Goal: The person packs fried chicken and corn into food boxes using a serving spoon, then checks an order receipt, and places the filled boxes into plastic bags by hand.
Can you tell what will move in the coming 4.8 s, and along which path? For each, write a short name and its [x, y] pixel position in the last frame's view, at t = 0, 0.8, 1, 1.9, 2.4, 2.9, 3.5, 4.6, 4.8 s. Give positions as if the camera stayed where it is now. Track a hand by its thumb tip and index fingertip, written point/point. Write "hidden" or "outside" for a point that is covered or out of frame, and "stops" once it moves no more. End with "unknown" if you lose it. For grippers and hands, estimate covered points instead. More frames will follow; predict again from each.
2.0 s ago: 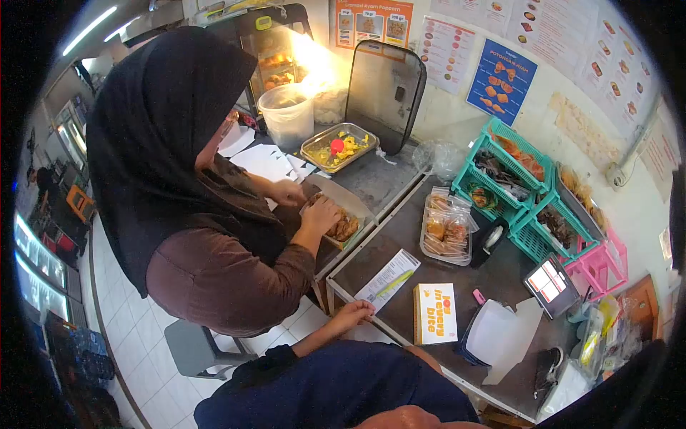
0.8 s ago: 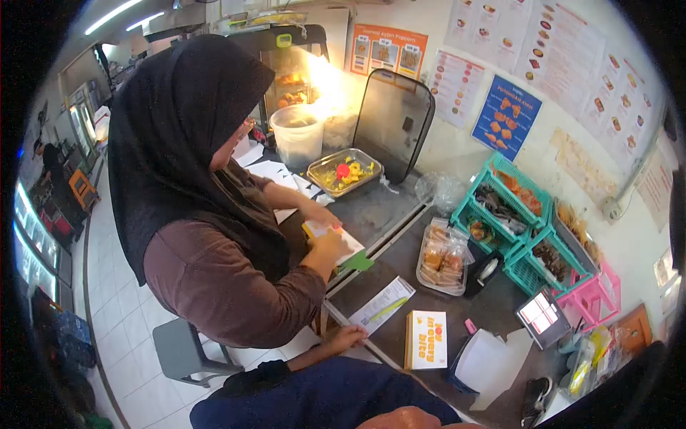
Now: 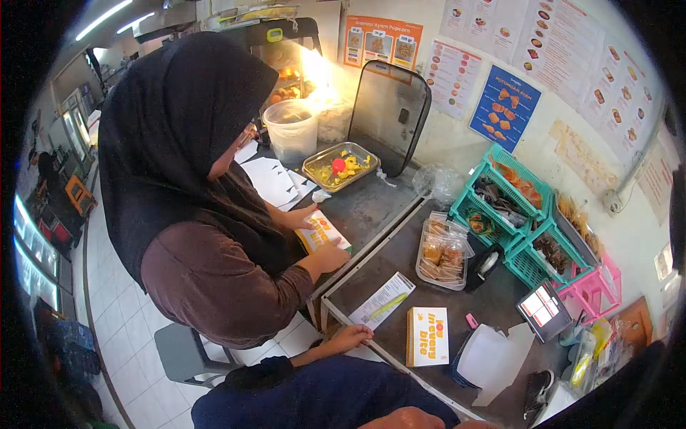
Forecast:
clear plastic bag: hidden hidden hidden [555, 420] [552, 419] [553, 417] [579, 415] [489, 413] [494, 410]
left hand: [370, 336]/[372, 335] [300, 267]/[298, 261] [325, 280]/[325, 276] [453, 387]/[454, 386] [431, 408]/[432, 408] [435, 402]/[436, 401] [508, 421]/[534, 384] outside [500, 424]/[485, 419]
right hand: [389, 377]/[390, 376] [411, 345]/[440, 324] [413, 344]/[442, 324] [554, 423]/[555, 420] [542, 426]/[545, 426] [566, 420]/[568, 421] unknown

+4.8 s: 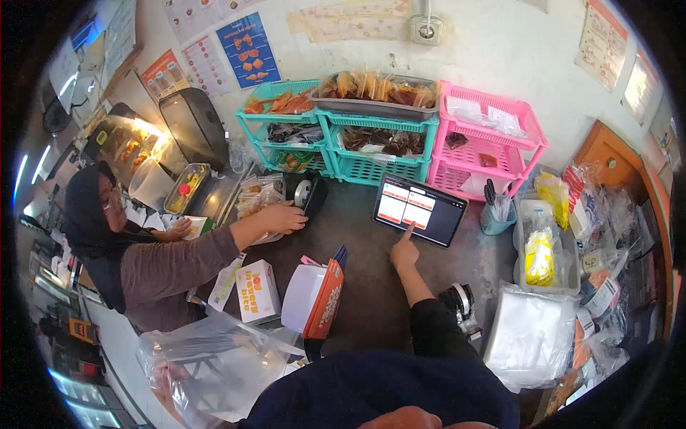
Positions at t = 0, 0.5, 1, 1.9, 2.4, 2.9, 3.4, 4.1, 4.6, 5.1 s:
clear plastic bag: [220, 367] [236, 369] [255, 388] outside [211, 428] [193, 420] [225, 417] [272, 397] [321, 399] [361, 383]
left hand: [160, 369]/[163, 363] [234, 360]/[236, 363] [236, 390]/[240, 392] outside outside outside/[170, 424] outside [266, 413]/[256, 409] [278, 417]/[277, 419] [333, 390]/[336, 400]
right hand: [397, 246]/[417, 224] [270, 360]/[271, 344] [247, 397]/[245, 388] outside [230, 404]/[229, 405] [228, 417]/[215, 405] [255, 417]/[250, 410] [309, 428]/[273, 411] [559, 272]/[565, 262] [583, 258]/[581, 254]

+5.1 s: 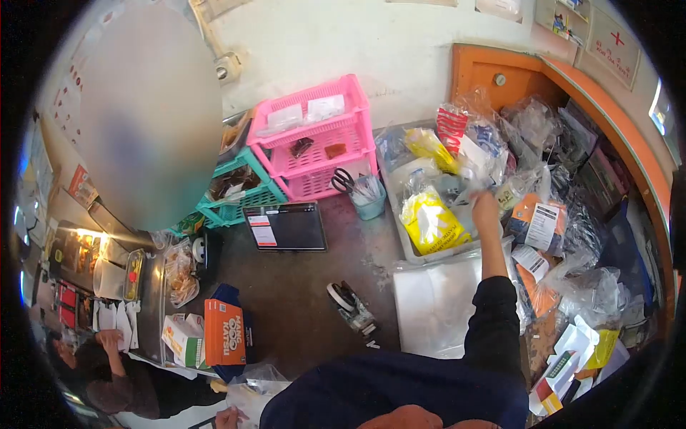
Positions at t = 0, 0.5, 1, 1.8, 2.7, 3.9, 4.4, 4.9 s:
clear plastic bag: [255, 394] [271, 395] [301, 422] outside [294, 424] [302, 388] [334, 416] [339, 416]
yellow disposable glove packet: [432, 222] [428, 220] [372, 338] [285, 380] [259, 378] [624, 271] [617, 291] [617, 291]
bunch of clear plastic gloves: hidden hidden hidden [309, 323] [450, 226] stops
left hand: [232, 401]/[238, 409] [254, 376]/[261, 388] [338, 374]/[321, 357] [300, 416]/[293, 403] [249, 413]/[250, 400] [282, 358]/[283, 344] outside/[300, 423] [302, 426]/[298, 415]
right hand: [482, 200]/[477, 196] [416, 192]/[416, 185] [344, 339]/[353, 329] [292, 373]/[273, 364] [464, 218]/[476, 197] [615, 291]/[622, 289] [456, 211]/[463, 206] [463, 209]/[468, 207]

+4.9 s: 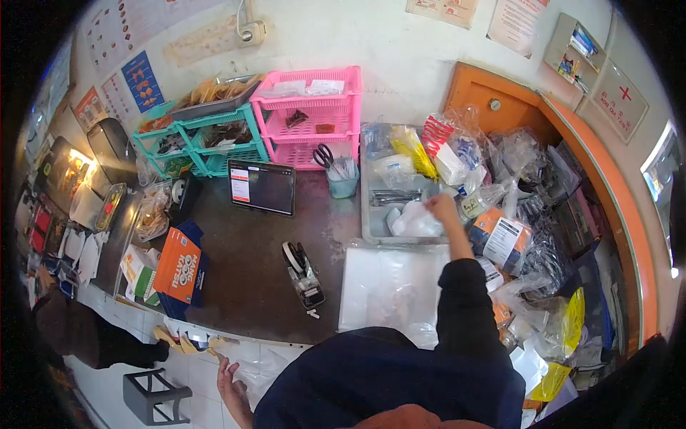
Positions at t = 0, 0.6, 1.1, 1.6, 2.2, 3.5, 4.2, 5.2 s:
white and yellow food box: [149, 279] [149, 279] [149, 279] [149, 279] [149, 279] [149, 279] [149, 279] [131, 266]
white and yellow food box: [138, 272] [138, 272] [138, 272] [138, 272] [138, 272] [86, 242] [114, 291] [78, 278]
clear plastic bag: [263, 372] [260, 371] [242, 391] [121, 363] [120, 396] [75, 263] [74, 272] [71, 269]
clear plastic glove: [424, 216] [505, 154] [446, 152] [122, 306] [124, 362] hidden hidden hidden
left hand: [224, 371]/[224, 361] [222, 374]/[222, 365] [218, 405]/[212, 405] [116, 373]/[118, 375] [92, 398]/[90, 398] [71, 268]/[69, 260] [72, 280]/[67, 263] [65, 277]/[64, 267]
right hand: [427, 205]/[433, 205] [489, 175]/[487, 173] [451, 153]/[458, 150] [129, 375]/[122, 366] [135, 380]/[138, 377] [73, 260]/[78, 230] [112, 293]/[101, 279] [122, 273]/[119, 237]

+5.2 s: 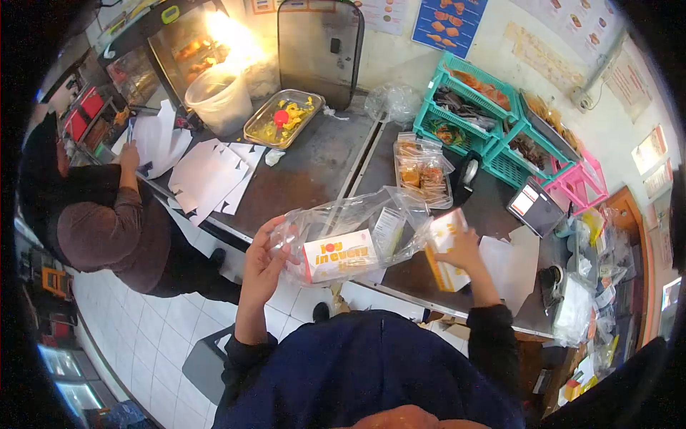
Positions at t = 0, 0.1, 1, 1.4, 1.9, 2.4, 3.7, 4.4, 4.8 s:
white and yellow food box: [450, 250] [466, 229] [336, 257] [341, 262] [411, 260] [447, 280] [443, 283] [443, 314] [440, 292]
white and yellow food box: [341, 255] [339, 256] [320, 282] [343, 283] [392, 294] [445, 303] hidden [446, 332] [470, 345]
clear plastic bag: [348, 238] [351, 238] [341, 247] [350, 255] [422, 259] [459, 282] [452, 284] [456, 304] [454, 289]
left hand: [291, 248]/[284, 218] [293, 251]/[286, 220] [286, 271]/[272, 227] [277, 244]/[275, 216] [458, 213]/[455, 174] [501, 255]/[494, 214] [442, 295]/[455, 271] [452, 278]/[447, 285] [509, 311]/[471, 318]
right hand: [439, 257]/[461, 210] [455, 247]/[484, 185] [338, 274]/[303, 247] [427, 206]/[425, 181] [470, 217]/[459, 177] [489, 252]/[486, 225] [442, 277]/[441, 269] [480, 288]/[475, 268] [463, 277]/[442, 270]

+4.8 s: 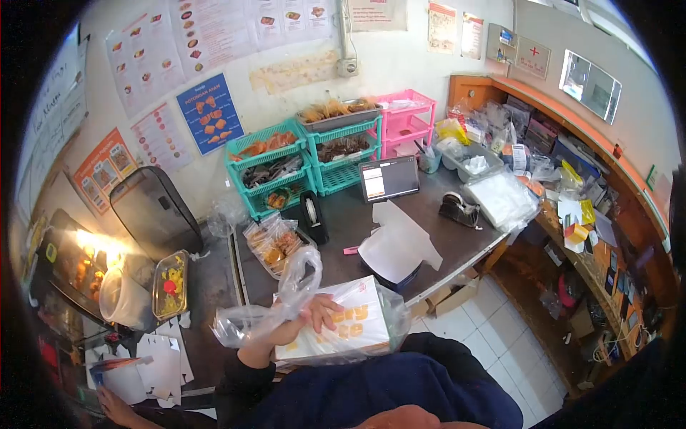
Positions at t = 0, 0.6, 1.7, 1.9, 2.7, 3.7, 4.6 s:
white and yellow food box: [334, 320] [387, 331] [486, 220] [463, 235] [447, 224] [445, 221] [457, 214]
white and yellow food box: [385, 335] [424, 321] hidden hidden hidden hidden hidden
clear plastic bag: [322, 314] [374, 333] [489, 225] [465, 236] [446, 227] [446, 225] [460, 221]
left hand: [303, 312]/[309, 333] [320, 300]/[320, 289] [492, 208]/[488, 201] [468, 222]/[464, 222] [443, 238]/[438, 234] [447, 242]/[443, 239] [463, 220]/[459, 216]
right hand: [349, 292]/[333, 301] [396, 271]/[377, 277] [499, 262]/[498, 226] [489, 259]/[482, 244] [431, 143]/[431, 144] [430, 141]/[430, 139] [457, 216]/[455, 216]

